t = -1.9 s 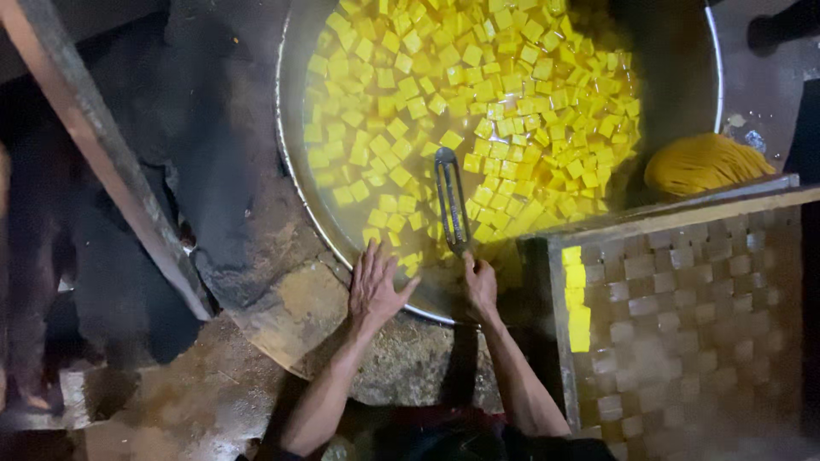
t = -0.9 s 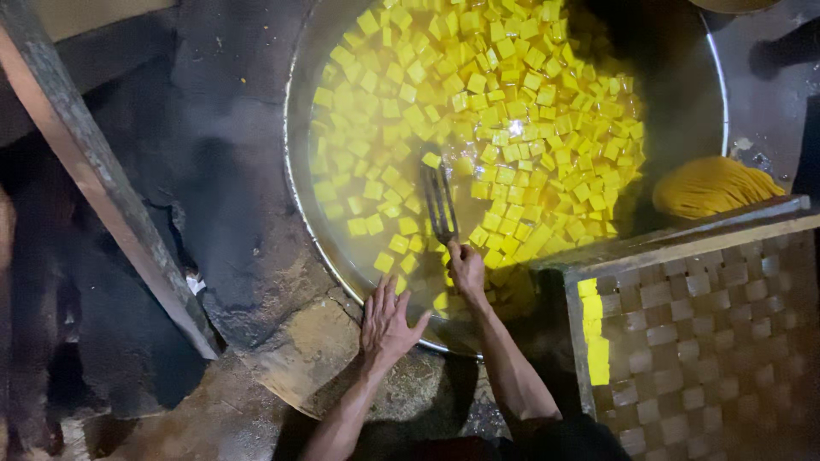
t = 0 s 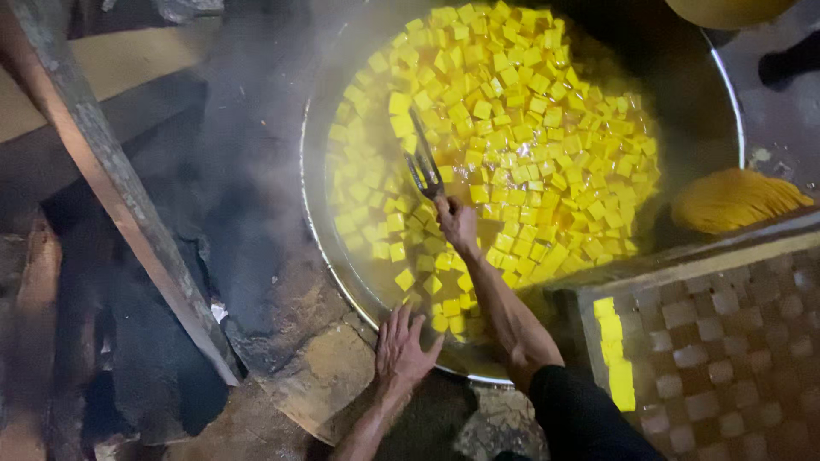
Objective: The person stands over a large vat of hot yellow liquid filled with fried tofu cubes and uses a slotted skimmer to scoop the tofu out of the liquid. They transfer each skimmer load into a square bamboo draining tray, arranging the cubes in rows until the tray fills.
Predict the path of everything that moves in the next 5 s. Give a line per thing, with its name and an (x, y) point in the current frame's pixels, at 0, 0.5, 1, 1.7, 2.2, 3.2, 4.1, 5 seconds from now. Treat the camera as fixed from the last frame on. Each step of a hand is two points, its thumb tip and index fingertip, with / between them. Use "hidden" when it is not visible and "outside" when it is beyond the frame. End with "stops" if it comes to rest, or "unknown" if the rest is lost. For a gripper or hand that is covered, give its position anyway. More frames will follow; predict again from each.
slotted metal skimmer: (422, 156) (479, 256) (467, 190) outside outside outside outside (497, 303)
bunch of yellow tofu cubes: (402, 118) (480, 258) (475, 187) outside outside outside outside outside
left hand: (440, 338)/(420, 316) (441, 339)/(421, 317) (436, 339)/(416, 321) (452, 353)/(448, 341) (551, 399)/(553, 385) outside outside (473, 392)/(446, 356)
right hand: (434, 193)/(436, 206) (495, 302)/(503, 312) (481, 248)/(478, 254) outside outside outside outside (511, 330)/(515, 333)

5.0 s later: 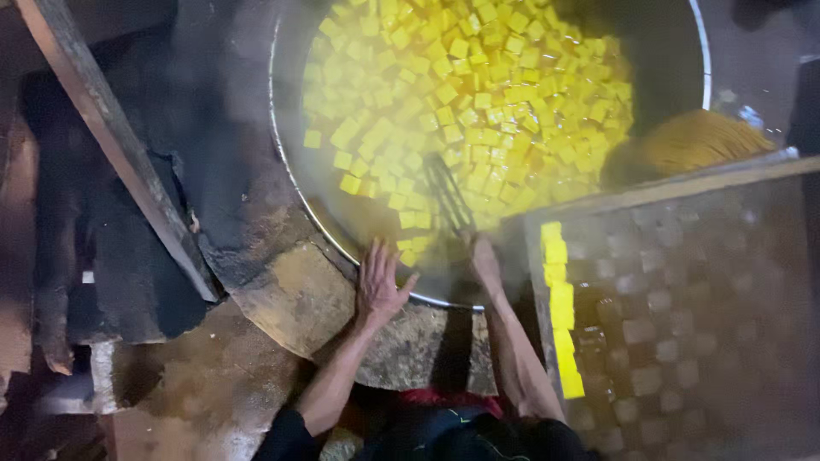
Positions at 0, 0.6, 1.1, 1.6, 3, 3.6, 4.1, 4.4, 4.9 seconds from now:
slotted metal skimmer: (450, 199) (389, 144) (445, 179) (427, 100) (611, 440) (635, 455) (454, 202) (431, 208) (433, 152)
bunch of yellow tofu cubes: hidden (378, 126) (447, 189) (427, 92) (547, 435) (547, 435) (568, 427) stops
left hand: (419, 275)/(397, 243) (424, 287)/(407, 262) (425, 289)/(408, 264) (417, 286)/(402, 267) (540, 423)/(549, 405) (541, 416)/(551, 400) (399, 248)/(393, 232) (404, 264)/(386, 236) (407, 279)/(387, 243)
right hand: (459, 221)/(466, 231) (412, 188)/(416, 194) (453, 217)/(456, 227) (437, 161)/(437, 171) outside outside (478, 300)/(476, 296) (443, 244)/(456, 250) (412, 181)/(418, 189)

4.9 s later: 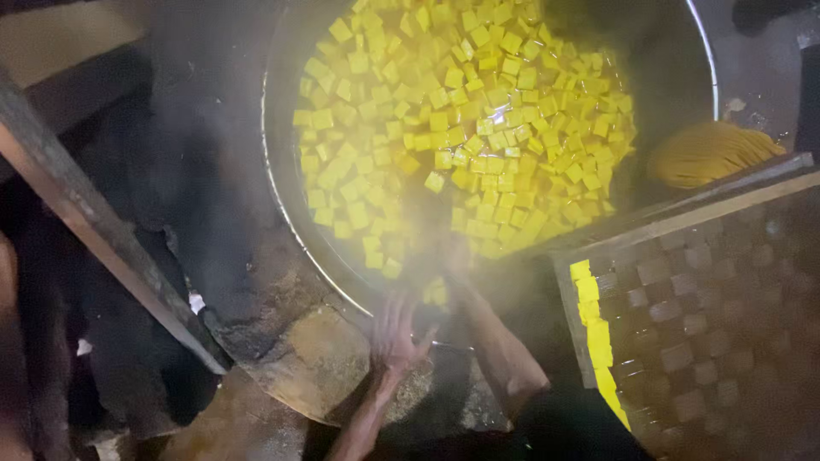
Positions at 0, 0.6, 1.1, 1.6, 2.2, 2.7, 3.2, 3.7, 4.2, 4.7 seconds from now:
slotted metal skimmer: (449, 196) (447, 117) (633, 301) (631, 335) (621, 335) (648, 374) (566, 246) (463, 230) (442, 170) (442, 177)
bunch of yellow tofu cubes: hidden (451, 90) (648, 278) (604, 304) (605, 318) (590, 296) (600, 286) stops
left hand: (437, 328)/(411, 292) (420, 317)/(400, 293) (412, 313)/(402, 297) (447, 303)/(444, 295) (563, 301)/(570, 290) (588, 321)/(610, 290) (434, 283)/(421, 260) (420, 316)/(392, 285) (421, 326)/(398, 298) (417, 322)/(400, 298)
right hand: (428, 224)/(433, 230) (454, 192)/(449, 199) (639, 396)/(651, 388) (609, 423)/(630, 408) (623, 430)/(641, 412) outside/(635, 452) (552, 362)/(548, 351) (472, 272)/(478, 269) (446, 186)/(459, 185) (453, 232)/(449, 242)

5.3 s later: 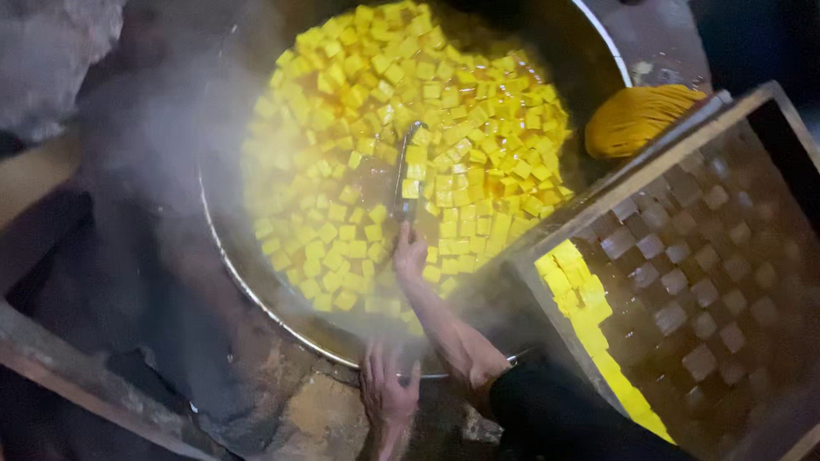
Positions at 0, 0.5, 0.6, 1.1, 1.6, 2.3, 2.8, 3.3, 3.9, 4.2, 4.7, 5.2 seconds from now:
slotted metal skimmer: (410, 173) (503, 180) (553, 234) (608, 337) (623, 349) (422, 265) (418, 230) (379, 242) (385, 202) (376, 151) (620, 320) (695, 426)
bunch of yellow tofu cubes: (414, 166) (509, 179) (555, 233) (602, 326) (593, 335) (614, 350) stops
bunch of yellow tofu cubes: hidden hidden hidden hidden hidden hidden hidden (373, 235) (384, 189) (371, 143) (602, 306) (643, 421)
left hand: (417, 363)/(395, 345) (386, 347)/(369, 336) (383, 343)/(368, 334) (468, 339)/(464, 331) (474, 363)/(471, 354) (426, 332)/(398, 314) (444, 350)/(414, 329) (444, 352)/(418, 334) (435, 361)/(419, 347) (421, 354)/(406, 343) (402, 357)/(394, 346) (506, 354)/(505, 343)
right hand: (404, 218)/(397, 228) (548, 297)/(543, 284) (603, 345)/(598, 332) (649, 419)/(659, 408) (648, 428)/(660, 411) (471, 311)/(472, 307) (431, 240)/(443, 243) (429, 279)/(433, 273) (392, 233)/(398, 240) (401, 226)/(402, 224) (672, 430)/(673, 413) outside

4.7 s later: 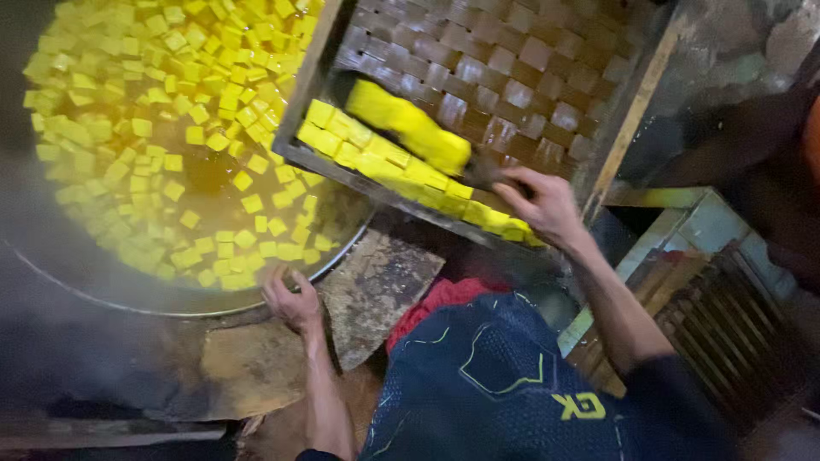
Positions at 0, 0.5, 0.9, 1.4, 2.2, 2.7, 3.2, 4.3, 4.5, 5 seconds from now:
slotted metal skimmer: (413, 128) (542, 180) (585, 171) (538, 118) (281, 189) (207, 142) (237, 176) (218, 113) (365, 88) (409, 74)
bunch of yellow tofu cubes: (409, 127) (501, 203) (503, 209) (511, 195) (513, 178) hidden hidden hidden hidden hidden
bunch of yellow tofu cubes: hidden hidden hidden hidden hidden (162, 135) (215, 171) (204, 114) (352, 80) (364, 102)
left hand: (296, 272)/(284, 267) (345, 216)/(337, 207) (495, 213)/(490, 195) (499, 214)/(500, 190) (329, 248)/(302, 247) (341, 256)/(322, 255) (343, 254)/(327, 253) (316, 263)/(301, 262) (306, 251)/(293, 250) (318, 178)/(306, 174)
right hand: (499, 193)/(501, 179) (591, 245)/(604, 235) (629, 242)/(646, 231) (578, 204)/(579, 194) (295, 199)/(319, 198) (236, 155)/(256, 149) (286, 195)/(297, 187) (340, 169)/(344, 151) (439, 150)/(448, 131) (467, 155)/(464, 130)

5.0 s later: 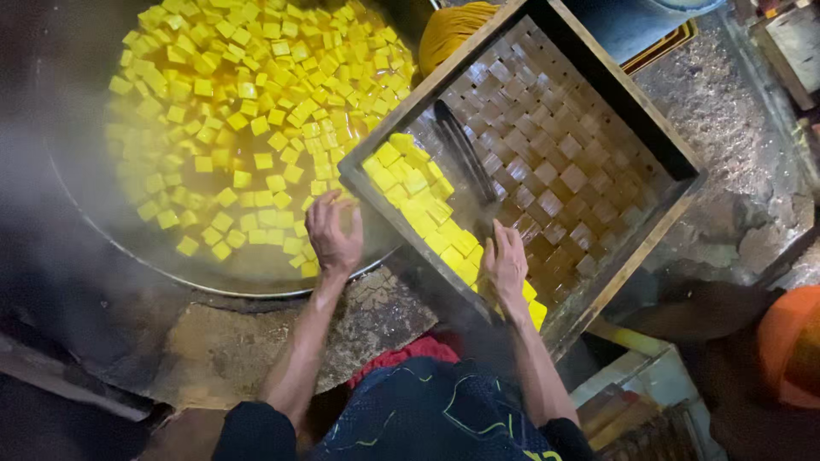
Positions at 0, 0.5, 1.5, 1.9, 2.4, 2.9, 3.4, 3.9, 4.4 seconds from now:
slotted metal skimmer: (466, 160) (472, 181) (366, 150) (306, 198) (286, 153) (210, 140) (288, 166) (230, 89) (457, 195)
bunch of yellow tofu cubes: (424, 166) (435, 169) (416, 152) (416, 152) (416, 152) (416, 152) (416, 152) (416, 152) hidden
bunch of yellow tofu cubes: hidden hidden hidden hidden hidden (192, 129) (283, 165) (226, 82) (450, 187)
left hand: (357, 210)/(349, 203) (410, 165)/(419, 128) (301, 245)/(292, 225) (305, 271)/(279, 256) (317, 285)/(295, 273) (317, 286)/(299, 279) (317, 289)/(300, 282) (298, 287)/(282, 281) (303, 268)/(295, 262)
right hand: (488, 243)/(493, 223) (497, 262)/(503, 241) (401, 234)/(402, 242) (336, 217)/(355, 221) (302, 172)/(319, 171) (253, 167)/(267, 172) (304, 191)/(317, 202) (275, 157)/(280, 160) (508, 254)/(514, 247)

